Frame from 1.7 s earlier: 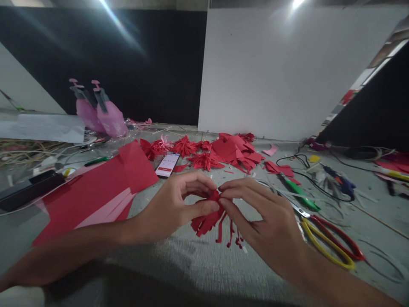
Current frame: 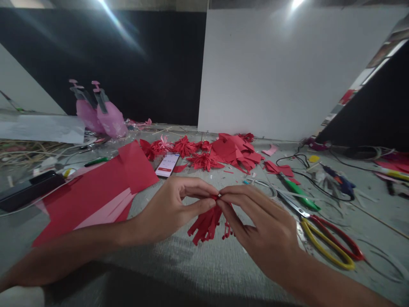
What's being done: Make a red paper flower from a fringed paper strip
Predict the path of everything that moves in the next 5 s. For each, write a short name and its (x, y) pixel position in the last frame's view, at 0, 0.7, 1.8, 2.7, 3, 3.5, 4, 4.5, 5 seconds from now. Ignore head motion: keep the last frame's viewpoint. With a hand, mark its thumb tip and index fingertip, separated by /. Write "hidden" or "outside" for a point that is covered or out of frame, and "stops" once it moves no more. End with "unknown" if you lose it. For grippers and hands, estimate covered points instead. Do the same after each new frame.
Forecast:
red fringed paper strip flower: (210, 218) (207, 219) (214, 229) (212, 227) (211, 228) (206, 225) (206, 227) (208, 224) (210, 223)
right hand: (227, 204)/(219, 203) (223, 200)/(219, 201) (225, 206)/(220, 205) (223, 206)/(218, 207) (225, 205)/(218, 207) (220, 206)/(220, 194) (224, 203)/(221, 208) (224, 201)/(222, 206) (222, 199)/(218, 200)

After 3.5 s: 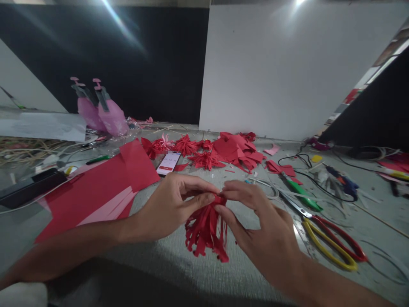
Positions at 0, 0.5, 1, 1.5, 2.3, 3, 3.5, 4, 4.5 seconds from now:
red fringed paper strip flower: (208, 224) (209, 226) (211, 223) (212, 222) (208, 212) (212, 213) (217, 193) (225, 221) (223, 219)
left hand: (217, 196)/(223, 194) (218, 199)/(223, 198) (219, 200)/(224, 198) (220, 197)/(221, 194) (217, 191)/(220, 191) (215, 197)/(221, 190) (210, 200)/(223, 194) (205, 187)/(219, 182) (207, 188)/(218, 186)
right hand: (223, 205)/(224, 193) (227, 202)/(224, 207) (227, 200)/(225, 205) (225, 198)/(221, 199) (228, 199)/(222, 199) (227, 196)/(226, 173) (232, 188)/(231, 177) (236, 185)/(231, 179) (235, 232)/(229, 215)

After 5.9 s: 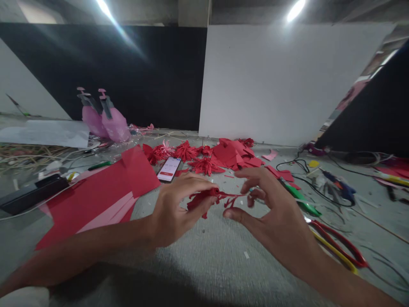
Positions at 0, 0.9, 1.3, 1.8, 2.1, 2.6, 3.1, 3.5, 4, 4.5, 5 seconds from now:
red fringed paper strip flower: (208, 198) (213, 201) (219, 217) (218, 217) (215, 216) (217, 218) (219, 222) (220, 224) (222, 222) (213, 190) (213, 191)
left hand: (215, 198)/(219, 189) (215, 196)/(218, 191) (223, 205)/(225, 200) (224, 208)/(225, 201) (218, 203)/(223, 201) (218, 204)/(221, 196) (222, 204)/(220, 199) (222, 204)/(221, 204) (223, 200)/(224, 205) (208, 213)/(215, 216) (209, 224)/(209, 231)
right hand: (224, 205)/(236, 180) (255, 186)/(249, 192) (228, 203)/(223, 202) (226, 202)/(223, 207) (229, 201)/(223, 195) (231, 199)/(227, 204) (229, 201)/(228, 206) (228, 203)/(228, 210) (233, 198)/(234, 176) (226, 204)/(232, 223) (222, 215)/(220, 214)

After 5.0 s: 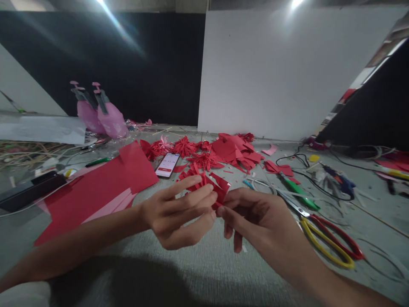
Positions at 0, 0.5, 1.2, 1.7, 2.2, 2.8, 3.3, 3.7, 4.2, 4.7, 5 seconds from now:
red fringed paper strip flower: (210, 187) (214, 190) (210, 187) (210, 188) (211, 188) (211, 192) (205, 197) (202, 194) (210, 193) (210, 187) (220, 168)
left hand: (205, 220)/(205, 227) (206, 212)/(210, 213) (206, 213)/(212, 215) (206, 209)/(213, 208) (207, 201)/(216, 203) (209, 203)/(215, 206) (214, 206)/(205, 195) (209, 199)/(202, 191) (206, 203)/(213, 215) (208, 195)/(218, 175) (197, 180)/(193, 176)
right hand: (218, 211)/(217, 210) (223, 195)/(217, 202) (223, 198)/(219, 203) (223, 203)/(219, 209) (226, 205)/(222, 216) (222, 204)/(217, 209) (225, 206)/(217, 214) (234, 206)/(220, 203) (214, 210)/(211, 214) (216, 205)/(213, 209) (224, 189)/(220, 198)

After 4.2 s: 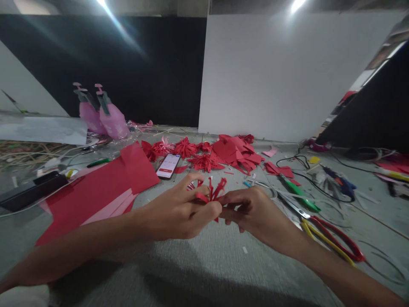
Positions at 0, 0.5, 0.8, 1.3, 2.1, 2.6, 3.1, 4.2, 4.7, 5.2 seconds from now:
red fringed paper strip flower: (211, 194) (211, 187) (221, 169) (221, 179) (216, 191) (214, 194) (206, 187) (213, 196) (212, 192) (210, 193)
left hand: (208, 203)/(214, 215) (209, 195)/(219, 176) (199, 180)/(194, 176) (220, 198)/(215, 196) (222, 205)/(224, 207) (213, 199)/(211, 200) unknown
right hand: (215, 210)/(212, 214) (217, 205)/(213, 209) (225, 190)/(221, 198) (223, 196)/(213, 204) (221, 199)/(220, 201) (233, 198)/(230, 187) (223, 214)/(211, 205) (229, 212)/(226, 195) (217, 243)/(205, 235) (228, 203)/(221, 190)

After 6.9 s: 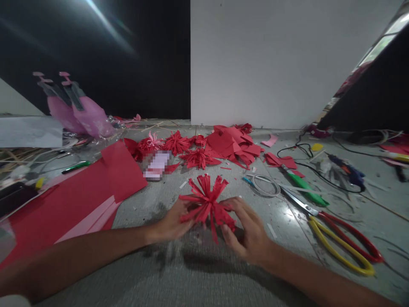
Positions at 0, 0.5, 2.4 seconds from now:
left hand: (206, 212)/(206, 213) (212, 210)/(205, 224) (204, 217)/(208, 212)
right hand: (225, 226)/(219, 210) (224, 224)/(214, 205) (220, 216)/(213, 208)

